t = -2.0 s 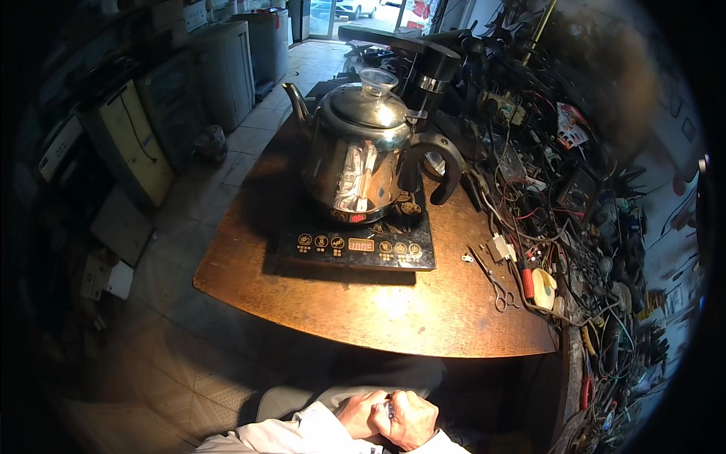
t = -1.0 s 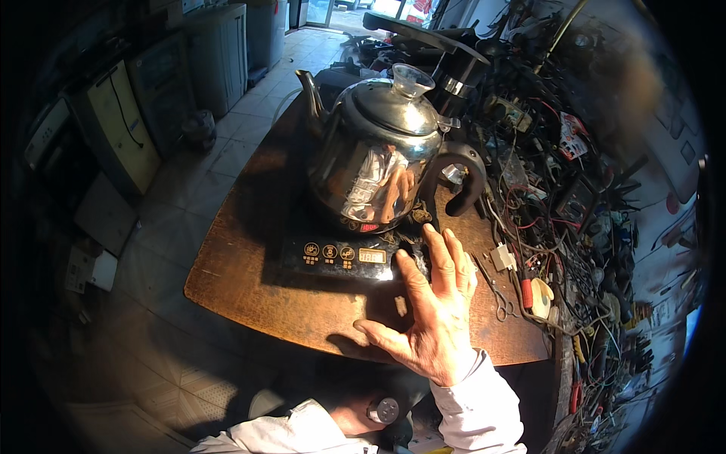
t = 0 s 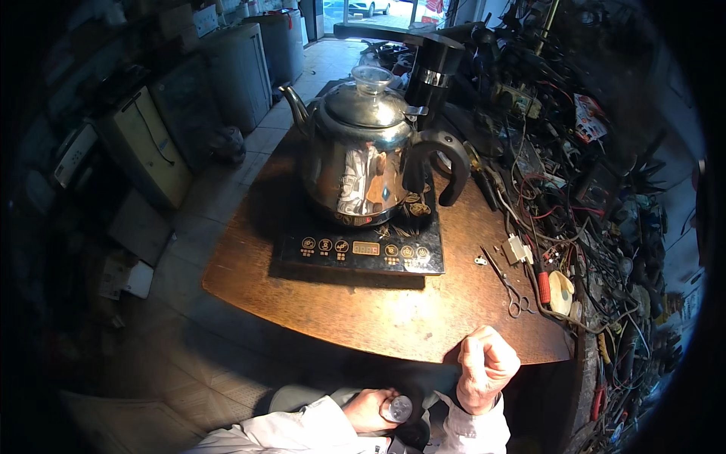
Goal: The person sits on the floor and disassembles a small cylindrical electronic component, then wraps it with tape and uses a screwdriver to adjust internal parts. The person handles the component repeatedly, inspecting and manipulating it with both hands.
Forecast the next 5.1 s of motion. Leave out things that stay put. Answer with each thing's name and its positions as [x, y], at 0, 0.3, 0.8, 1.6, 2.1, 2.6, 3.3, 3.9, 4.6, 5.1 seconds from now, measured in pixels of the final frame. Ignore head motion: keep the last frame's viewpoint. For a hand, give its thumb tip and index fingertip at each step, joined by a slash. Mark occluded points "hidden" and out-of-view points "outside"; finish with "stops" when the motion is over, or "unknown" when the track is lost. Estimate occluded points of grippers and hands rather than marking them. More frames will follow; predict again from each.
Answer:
right hand: [463, 339]/[464, 358] [463, 339]/[465, 359] [464, 338]/[466, 359] [463, 340]/[464, 359] [465, 339]/[465, 358] [464, 342]/[465, 359] [465, 341]/[465, 359] [465, 340]/[465, 359] [462, 349]/[464, 365] [395, 421]/[402, 406]

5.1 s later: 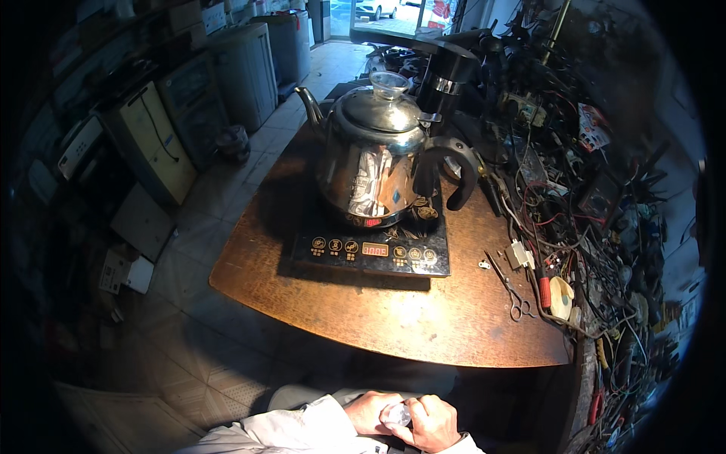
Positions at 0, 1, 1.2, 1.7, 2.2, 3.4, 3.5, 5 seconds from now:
small cylindrical finned LED module: [396, 415] hidden hidden [395, 399] [392, 404] [400, 409] stops
right hand: [395, 422]/[401, 407] [383, 413]/[390, 418] [387, 407]/[392, 415] [381, 409]/[412, 387] [385, 421]/[412, 396] [384, 417]/[403, 402] [384, 417]/[402, 402] [410, 415]/[407, 407]

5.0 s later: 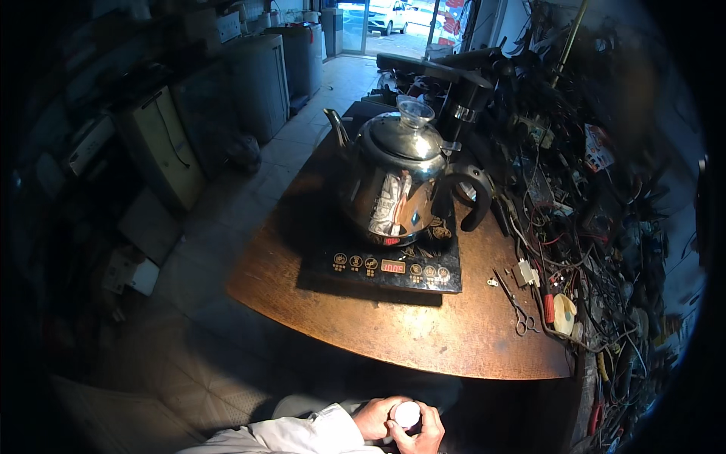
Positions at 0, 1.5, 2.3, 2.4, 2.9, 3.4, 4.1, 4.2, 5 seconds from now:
right hand: [417, 425]/[414, 417] [395, 411]/[401, 401] [394, 413]/[403, 403] [394, 414]/[403, 403] [395, 419]/[405, 408] [396, 419]/[404, 409] [395, 417]/[397, 413] stops

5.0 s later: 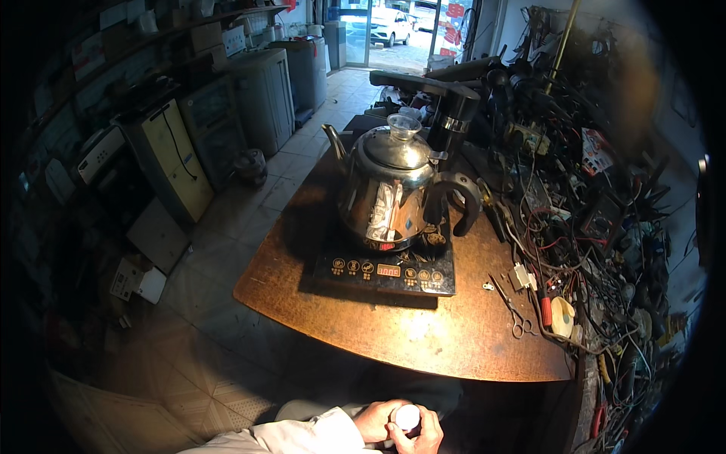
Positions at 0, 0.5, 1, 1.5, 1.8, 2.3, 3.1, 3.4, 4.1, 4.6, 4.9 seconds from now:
small cylindrical finned LED module: [406, 418] [406, 418] [406, 419] [406, 418] [404, 422] [399, 421] [417, 426] [410, 424] [393, 413] [387, 405] [391, 411]
left hand: [409, 426]/[413, 409] [409, 428]/[414, 410] [409, 428]/[415, 410] [408, 428]/[414, 411] [410, 428]/[412, 413] [409, 425]/[409, 411] [409, 438]/[421, 410] [403, 437]/[411, 409] [403, 431]/[408, 406] [368, 384]/[402, 409] [393, 420]/[403, 412]
right hand: [393, 422]/[396, 420] [394, 422]/[396, 419] [393, 422]/[395, 418] [394, 422]/[395, 420] [393, 425]/[402, 422] [394, 411]/[409, 418] [441, 409]/[407, 409] [391, 426]/[429, 403] [385, 434]/[423, 409] [400, 431]/[428, 412] [399, 428]/[424, 411]

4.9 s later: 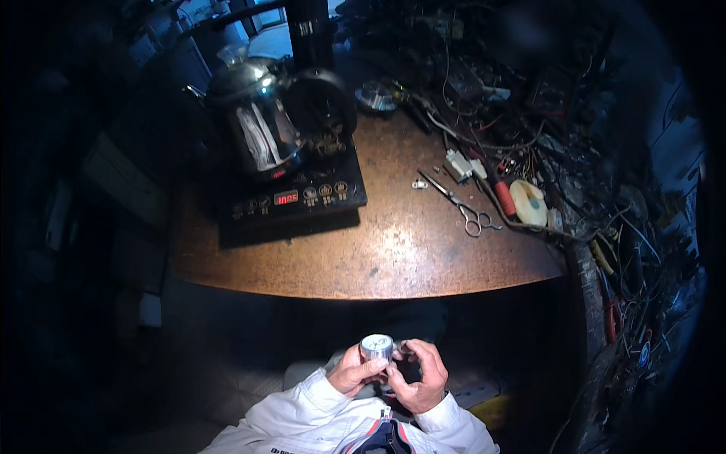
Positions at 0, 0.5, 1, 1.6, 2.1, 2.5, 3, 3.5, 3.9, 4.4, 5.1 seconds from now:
small cylindrical finned LED module: [377, 350] [308, 288] [334, 291] [318, 275] [379, 244] [368, 240] stops
silver metal ring: [378, 96] [378, 96] [386, 84] [454, 200] [446, 285] [427, 306] [402, 349] [412, 358] [418, 347] [353, 350] [291, 359]
left hand: [379, 359]/[392, 347] [343, 319]/[319, 264] [362, 320]/[341, 262] [354, 299]/[323, 240] [390, 261]/[379, 212] [370, 262]/[363, 234] [377, 365]/[384, 312] [312, 315]/[336, 309] [263, 333]/[272, 332] [298, 392]/[294, 389] [318, 396]/[306, 390]
right hand: [389, 366]/[408, 343] [440, 199]/[445, 176] [392, 103]/[395, 91] [477, 222]/[458, 201] [439, 316]/[453, 295] [432, 334]/[434, 311] [398, 370]/[398, 367] [415, 376]/[422, 369] [436, 362]/[442, 345] [384, 362]/[384, 339] [329, 372]/[308, 349]

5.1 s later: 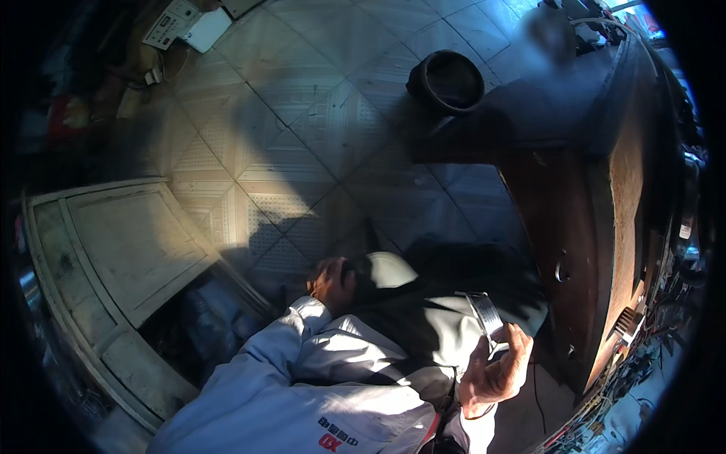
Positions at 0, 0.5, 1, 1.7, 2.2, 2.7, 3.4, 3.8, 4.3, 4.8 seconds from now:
silver metal ring: [485, 320] [481, 316] [481, 309] [362, 271] [366, 253] [369, 236] [439, 287] [474, 304] [478, 330] [535, 341]
left hand: [351, 276]/[342, 259] [351, 273]/[344, 259] [331, 267]/[329, 256] [357, 273]/[344, 266] [361, 291]/[365, 271] [361, 240]/[353, 232] [400, 280]/[426, 259] [444, 320]/[473, 283] [469, 335]/[498, 294] [531, 332]/[531, 293]
right hand: [484, 342]/[511, 324] [478, 336]/[505, 319] [488, 329]/[508, 311] [399, 243]/[394, 236] [425, 230]/[428, 230] [400, 215]/[401, 217] [615, 305]/[625, 300] [609, 288]/[620, 285] [617, 289]/[629, 287] [549, 352]/[574, 331]

